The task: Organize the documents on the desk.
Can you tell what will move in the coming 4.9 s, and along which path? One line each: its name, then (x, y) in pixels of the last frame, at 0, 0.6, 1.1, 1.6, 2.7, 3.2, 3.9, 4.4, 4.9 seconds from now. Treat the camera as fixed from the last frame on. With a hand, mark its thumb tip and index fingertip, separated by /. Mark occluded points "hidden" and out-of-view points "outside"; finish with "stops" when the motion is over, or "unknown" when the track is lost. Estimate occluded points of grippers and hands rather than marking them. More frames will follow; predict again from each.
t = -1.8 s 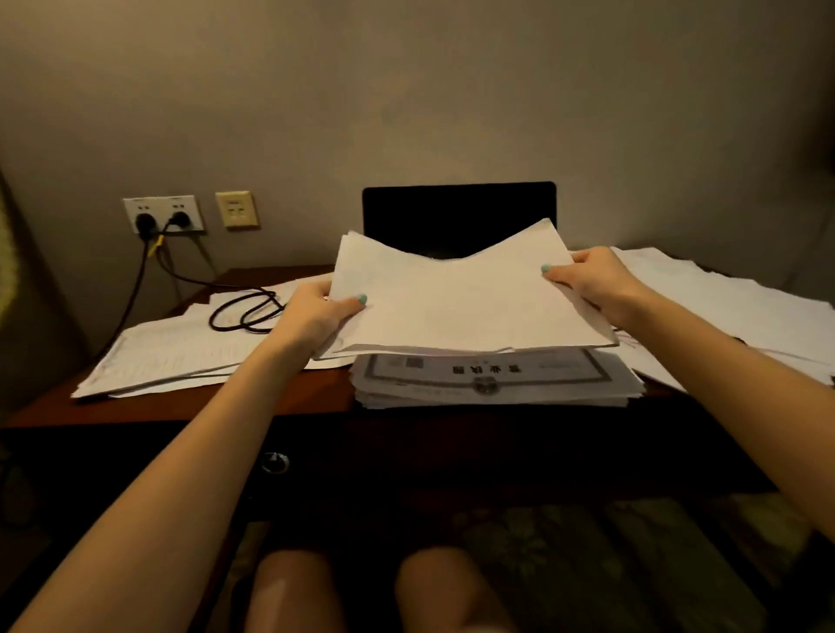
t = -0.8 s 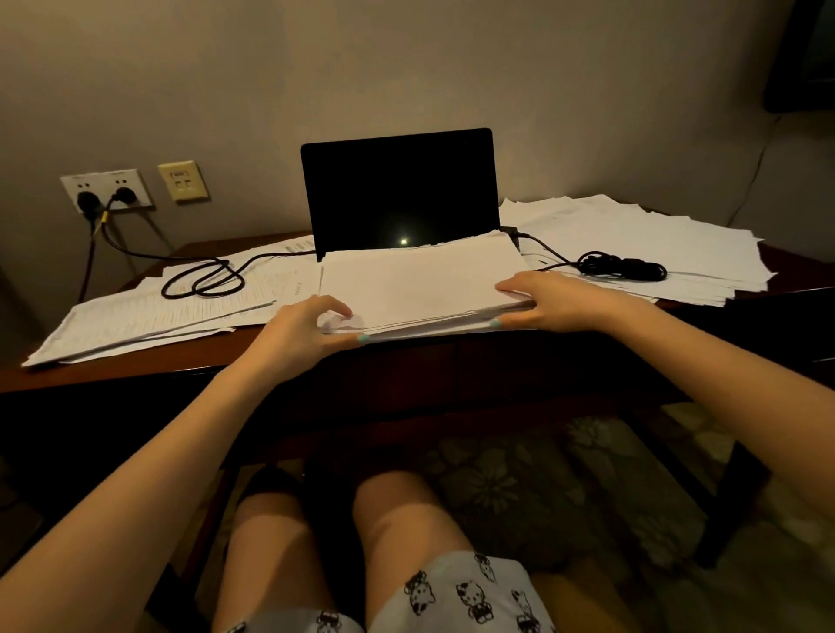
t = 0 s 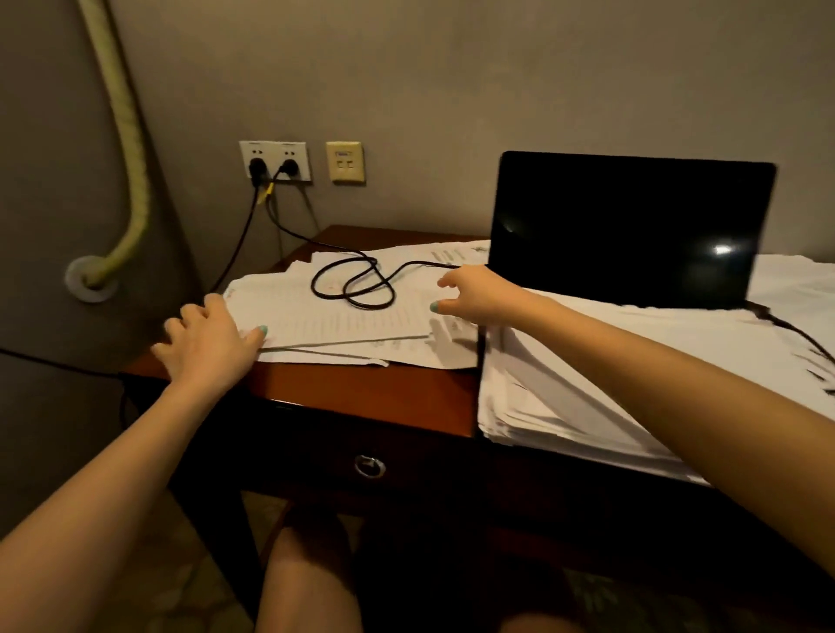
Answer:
bunch of printed documents: (346, 311) (325, 304) (333, 304) (343, 302) (346, 243) (300, 366) (256, 305) (301, 247) (315, 255)
left hand: (263, 327)/(212, 302) (235, 314)/(197, 317) (187, 297)/(184, 299) (170, 287)/(174, 290) (53, 263)/(58, 261) (119, 348)/(123, 361) (76, 319)/(72, 291) (192, 271)/(176, 248) (222, 296)/(217, 287)
right hand: (430, 304)/(441, 281) (398, 297)/(437, 292) (417, 276)/(416, 275) (427, 243)/(425, 246) (490, 172)/(486, 174) (332, 288)/(332, 293) (324, 257)/(323, 259) (385, 148)/(386, 131) (406, 260)/(401, 257)

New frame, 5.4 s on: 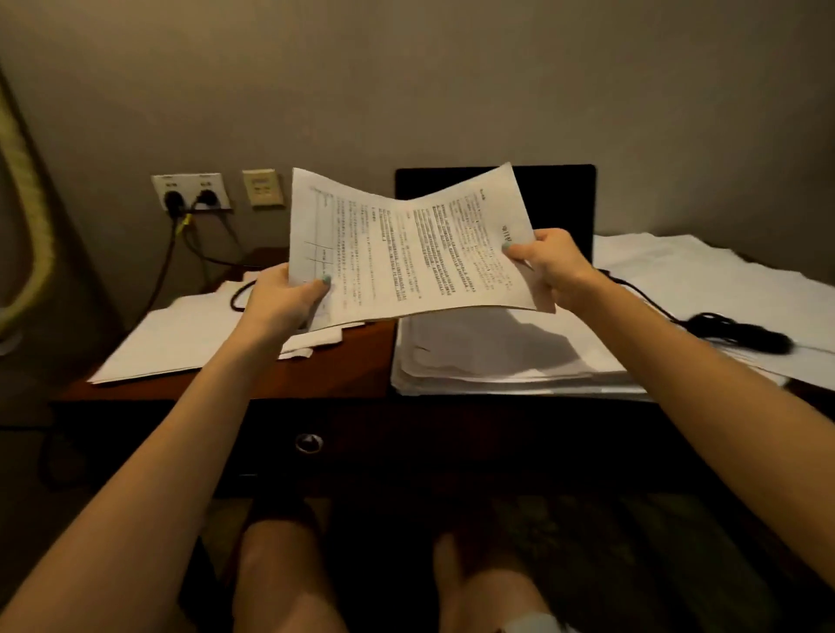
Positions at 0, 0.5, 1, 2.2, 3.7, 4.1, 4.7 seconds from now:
bunch of printed documents: (415, 255) (507, 327) (520, 333) stops
bunch of blank white sheets: (196, 333) (196, 333) (196, 333) (227, 304) (190, 263) (255, 339) (211, 361)
left hand: (328, 273)/(323, 262) (447, 337)/(427, 339) (267, 322)/(257, 329) (109, 327)/(105, 331) outside (88, 370)/(101, 382) (92, 352)/(90, 342)
right hand: (503, 247)/(499, 247) (602, 321)/(619, 323) (418, 279)/(424, 275) (351, 306)/(361, 306) (410, 112)/(400, 119) (385, 233)/(384, 245) (291, 315)/(310, 311)

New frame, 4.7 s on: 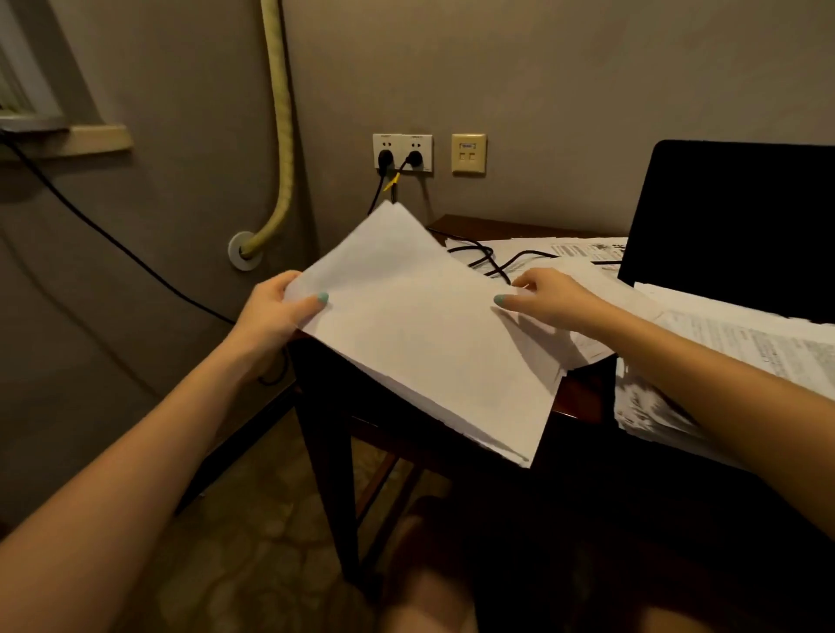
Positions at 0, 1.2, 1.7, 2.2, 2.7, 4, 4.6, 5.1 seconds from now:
bunch of blank white sheets: (424, 329) (464, 239) (695, 265) outside outside stops
thick bunch of white sheets: hidden hidden (448, 309) (448, 309) (448, 309) (472, 314) (484, 237) (577, 224)
left hand: (327, 292)/(327, 284) (382, 256)/(375, 249) (557, 249)/(556, 244) (711, 364)/(673, 360) (587, 309)/(557, 310) (348, 328)/(290, 317) (285, 240)/(286, 231) (393, 233)/(394, 234)
right hand: (494, 295)/(510, 295) (539, 243)/(538, 239) (807, 257)/(806, 259) outside (826, 325)/outside (616, 316)/(613, 303) (768, 190)/(740, 191) outside

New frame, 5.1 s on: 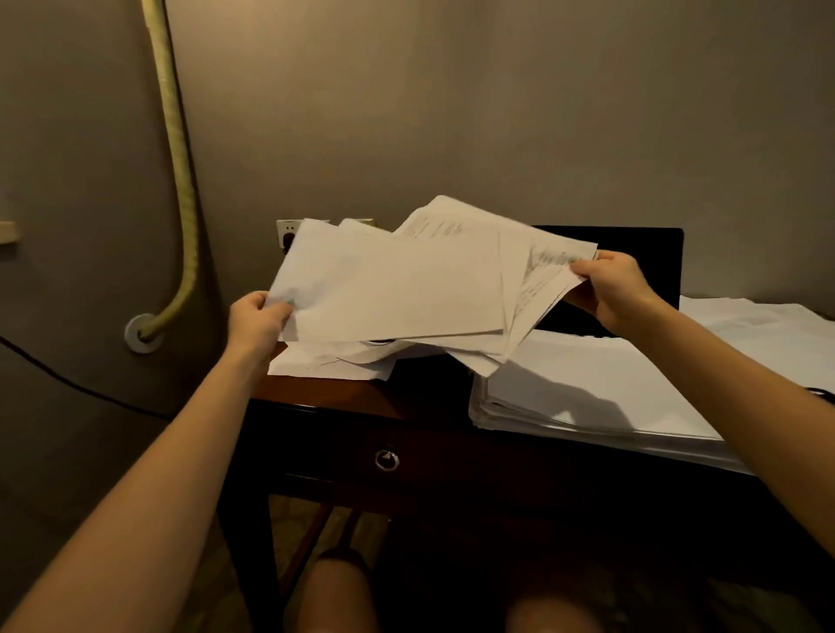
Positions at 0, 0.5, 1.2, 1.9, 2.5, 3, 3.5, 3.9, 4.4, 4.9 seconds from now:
thick bunch of white sheets: (424, 285) (417, 350) (358, 265) (346, 378) (343, 397) (322, 387) (350, 314) (373, 290) (366, 310) (366, 306)
left hand: (291, 301)/(292, 301) (329, 350)/(320, 347) (283, 308)/(301, 329) (281, 423)/(289, 426) (289, 433)/(291, 416) (260, 396)/(262, 360) (275, 276)/(276, 269) (274, 250)/(264, 243) (289, 289)/(278, 280) (309, 337)/(304, 335)
right hand: (571, 268)/(562, 264) (537, 303)/(512, 328) (417, 289)/(421, 271) (415, 371)/(428, 368) (400, 368)/(416, 373) (385, 341)/(414, 316) (412, 267)/(413, 273) (443, 272)/(440, 272) (421, 293)/(428, 286) (421, 318)/(423, 317)

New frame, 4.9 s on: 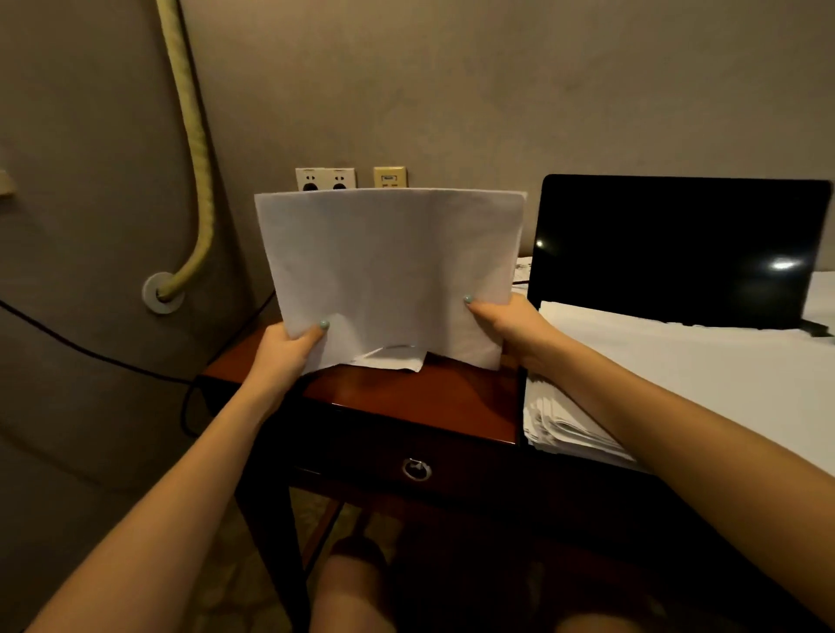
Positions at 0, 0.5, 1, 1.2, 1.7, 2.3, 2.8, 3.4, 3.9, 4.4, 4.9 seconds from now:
thick bunch of white sheets: (394, 274) (535, 252) (670, 380) (660, 376) (627, 389) stops
bunch of white sheets, some printed: hidden (405, 312) (405, 312) (405, 312) (405, 312) (405, 312) (403, 302) (377, 296) (348, 318) (328, 330) (329, 334)
left hand: (326, 316)/(321, 312) (449, 291)/(442, 282) (607, 398)/(570, 374) (604, 386)/(546, 368) (448, 342)/(442, 336) (335, 312)/(281, 315) (323, 297)/(302, 297) (292, 286)/(291, 289) (270, 340)/(269, 337) (242, 323)/(247, 328) (289, 329)/(284, 331)
right hand: (463, 297)/(465, 294) (673, 276)/(675, 266) outside outside (608, 327)/(610, 321) (443, 315)/(484, 316) (464, 306)/(486, 301) (451, 304)/(457, 307) (423, 314)/(423, 315) (391, 338)/(403, 331) (382, 326)/(406, 344)

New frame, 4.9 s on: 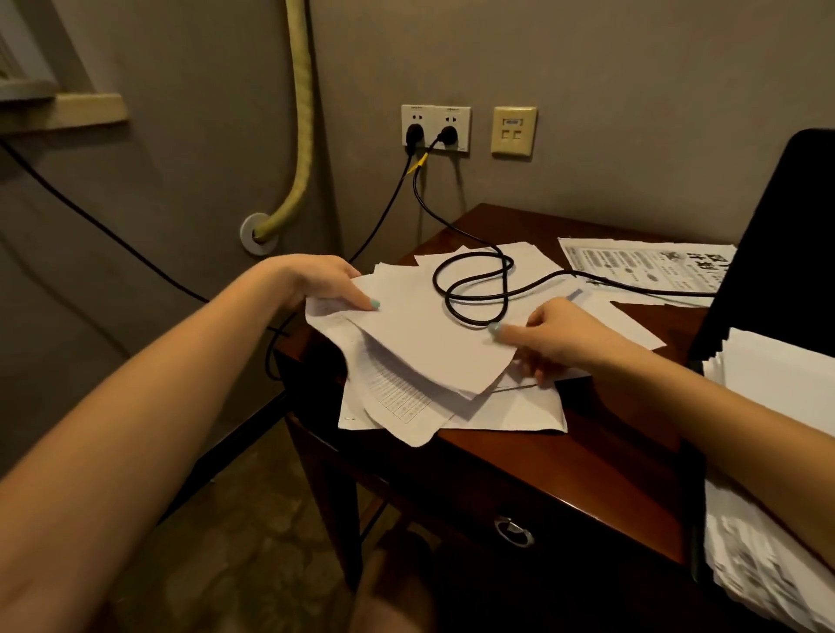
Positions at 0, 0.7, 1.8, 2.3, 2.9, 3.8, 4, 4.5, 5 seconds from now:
bunch of white sheets, some printed: (424, 333) (408, 364) (362, 353) (356, 349) (486, 355) outside outside outside outside
left hand: (375, 310)/(370, 311) (337, 357)/(327, 357) (271, 340)/(265, 336) (219, 347)/(219, 353) (306, 337)/(320, 354) (587, 632)/(581, 588) (683, 614)/(681, 564) outside outside
right hand: (489, 328)/(516, 356) (581, 315)/(595, 313) (582, 333)/(623, 314) (613, 321)/(615, 327) outside outside outside outside unknown

